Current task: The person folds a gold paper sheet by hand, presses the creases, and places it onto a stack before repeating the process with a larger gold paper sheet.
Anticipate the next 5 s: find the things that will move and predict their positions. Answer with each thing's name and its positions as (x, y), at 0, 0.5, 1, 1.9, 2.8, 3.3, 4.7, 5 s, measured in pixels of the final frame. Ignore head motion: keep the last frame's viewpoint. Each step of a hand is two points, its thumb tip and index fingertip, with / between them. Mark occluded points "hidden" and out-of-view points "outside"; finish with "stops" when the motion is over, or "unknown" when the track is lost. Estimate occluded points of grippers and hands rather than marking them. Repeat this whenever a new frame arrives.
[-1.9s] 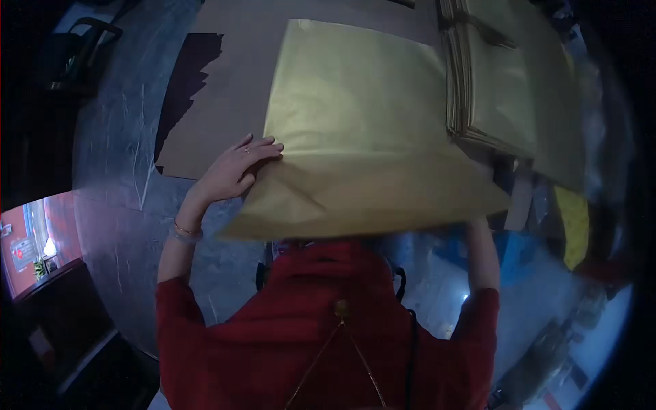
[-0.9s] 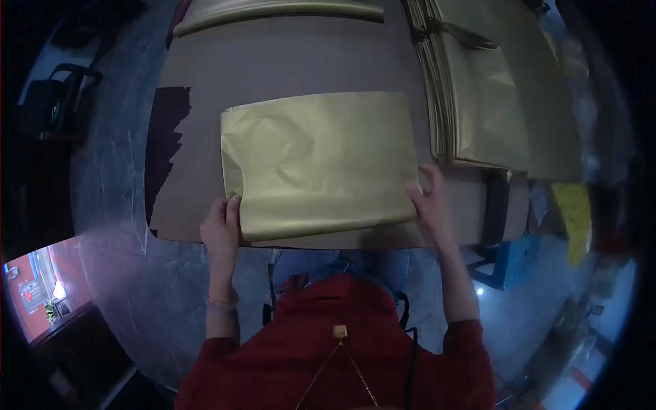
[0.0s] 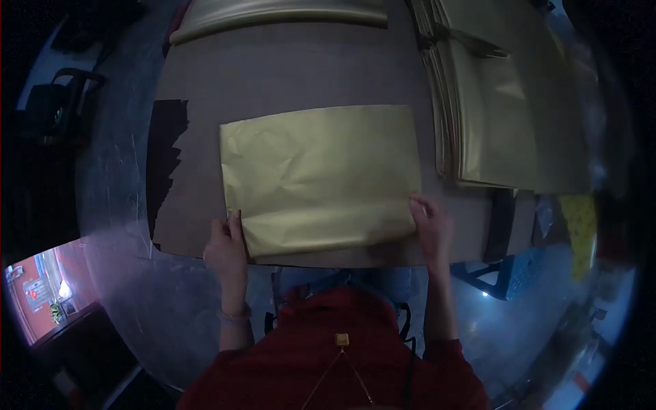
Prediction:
left hand: (236, 214)/(227, 228) (240, 231)/(232, 242) (241, 228)/(233, 239) (236, 227)/(229, 239) (240, 228)/(232, 238) (240, 226)/(221, 203) (236, 233)/(248, 153) (236, 232)/(249, 153)

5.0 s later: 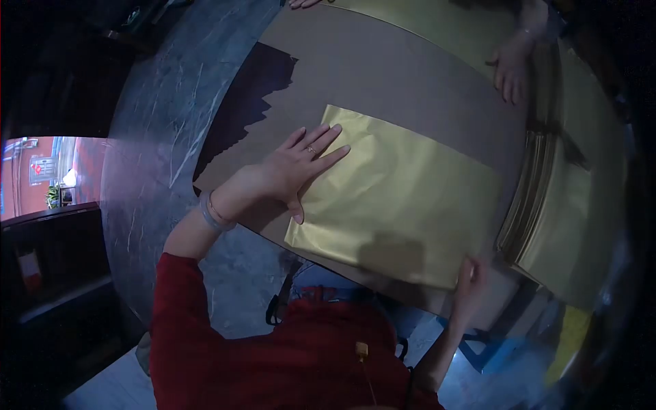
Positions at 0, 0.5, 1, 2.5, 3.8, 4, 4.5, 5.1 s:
gold paper sheet: (396, 199) (407, 207) (409, 208) (373, 200) (393, 206) (393, 206) (400, 210) (400, 210)
left hand: (295, 218)/(346, 148) (297, 223)/(348, 150) (294, 219)/(343, 145) (298, 206)/(336, 130) (297, 195)/(331, 116) (299, 196)/(332, 116) (299, 197)/(333, 117) (298, 202)/(331, 115)

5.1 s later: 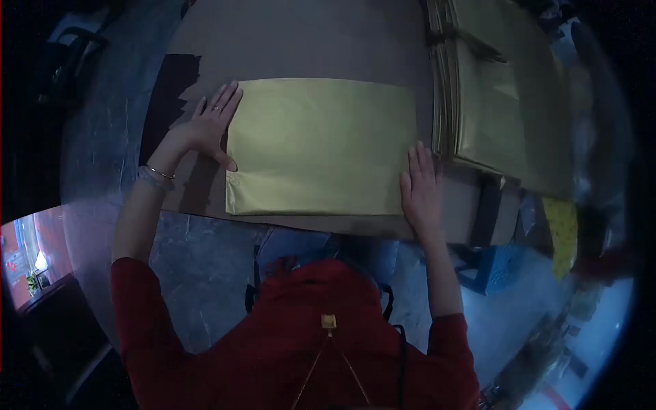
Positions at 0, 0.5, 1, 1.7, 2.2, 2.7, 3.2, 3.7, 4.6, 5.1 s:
gold paper sheet: (323, 146) (304, 148) (310, 150) (293, 159) (293, 160) (293, 158) (293, 156) (314, 146) (313, 142) (326, 146)
left hand: (229, 173)/(238, 87) (230, 175)/(238, 91) (231, 173)/(239, 91) (233, 214)/(222, 213) (235, 211)/(227, 218) (237, 213)/(221, 216) (236, 212)/(242, 159) (237, 220)/(231, 135) stops
right hand: (403, 173)/(413, 148) (293, 147)/(294, 120) (243, 122)/(241, 95) (242, 121)/(229, 104) (241, 121)/(230, 103) (239, 121)/(230, 103) (237, 123)/(232, 103) (241, 121)/(238, 99) (225, 132)/(220, 107) (234, 107)/(232, 84)

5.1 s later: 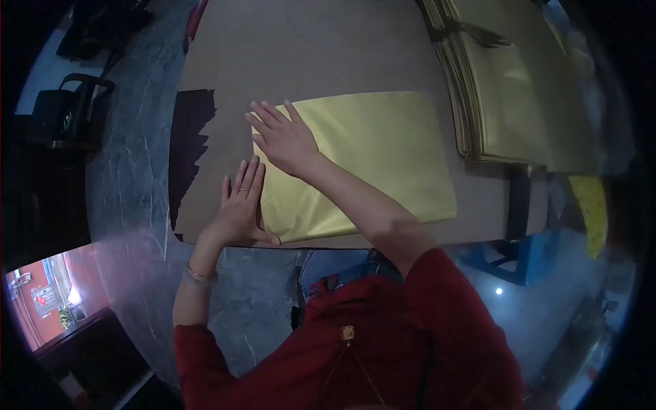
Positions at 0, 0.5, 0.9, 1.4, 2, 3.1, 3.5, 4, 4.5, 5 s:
gold paper sheet: (353, 164) (354, 165) (347, 166) (342, 170) (353, 166) (353, 167) (350, 164) (344, 164) (349, 162) (339, 163)
right hand: (255, 138)/(249, 115) (310, 233)/(299, 204) (285, 271)/(278, 236) (306, 276)/(294, 240) (357, 261)/(358, 227) (435, 231)/(445, 207) (262, 243)/(252, 207) (422, 165)/(428, 138) (326, 151)/(325, 121) (419, 210)/(424, 185)

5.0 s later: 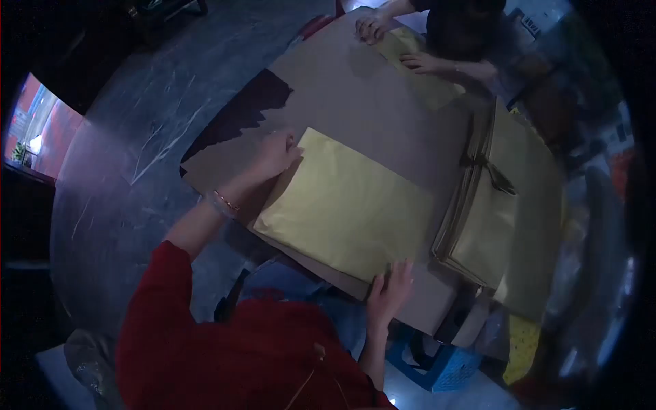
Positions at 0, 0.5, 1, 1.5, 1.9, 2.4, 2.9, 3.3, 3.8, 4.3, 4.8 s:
gold paper sheet: (346, 207) (354, 213) (343, 145) (325, 182) (318, 197) (335, 220) (353, 182) (350, 183) (350, 182) (356, 181) (356, 179)
left hand: (302, 161)/(291, 147) (317, 147)/(305, 139) (294, 160)/(292, 154) (263, 213)/(270, 210) (243, 209)/(236, 176) (312, 233)/(332, 216) (296, 153)/(305, 170) (300, 173)/(288, 175) (297, 180)/(285, 167) (321, 182)/(320, 161) (393, 186)/(404, 175)
right hand: (381, 276)/(396, 259) (370, 278)/(388, 263) (362, 264)/(384, 243) (375, 228)/(370, 196) (375, 235)/(358, 210) (371, 271)/(360, 251) (399, 210)/(398, 212) (398, 201)/(408, 196) (395, 199)/(400, 193) stops

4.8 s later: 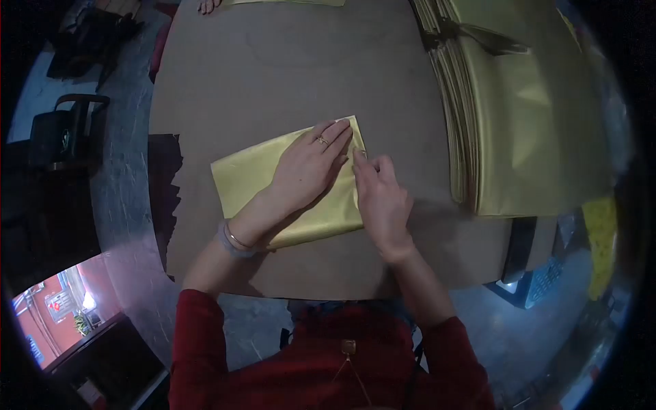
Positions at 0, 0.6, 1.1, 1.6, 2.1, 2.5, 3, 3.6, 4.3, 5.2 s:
left hand: (343, 156)/(347, 130) (343, 155)/(353, 126) (343, 155)/(353, 125) (344, 156)/(353, 125) (345, 155)/(354, 126) (352, 162)/(356, 127) (355, 164)/(356, 125) (366, 166)/(353, 126) (346, 155)/(342, 124) (265, 175)/(232, 151)
right hand: (360, 172)/(359, 155) (359, 172)/(359, 154) (359, 173)/(358, 154) (359, 172)/(359, 154) (365, 175)/(359, 152) (380, 192)/(379, 169) (383, 214)/(385, 182) (371, 210)/(386, 171) (330, 156)/(341, 119) (331, 156)/(340, 123)

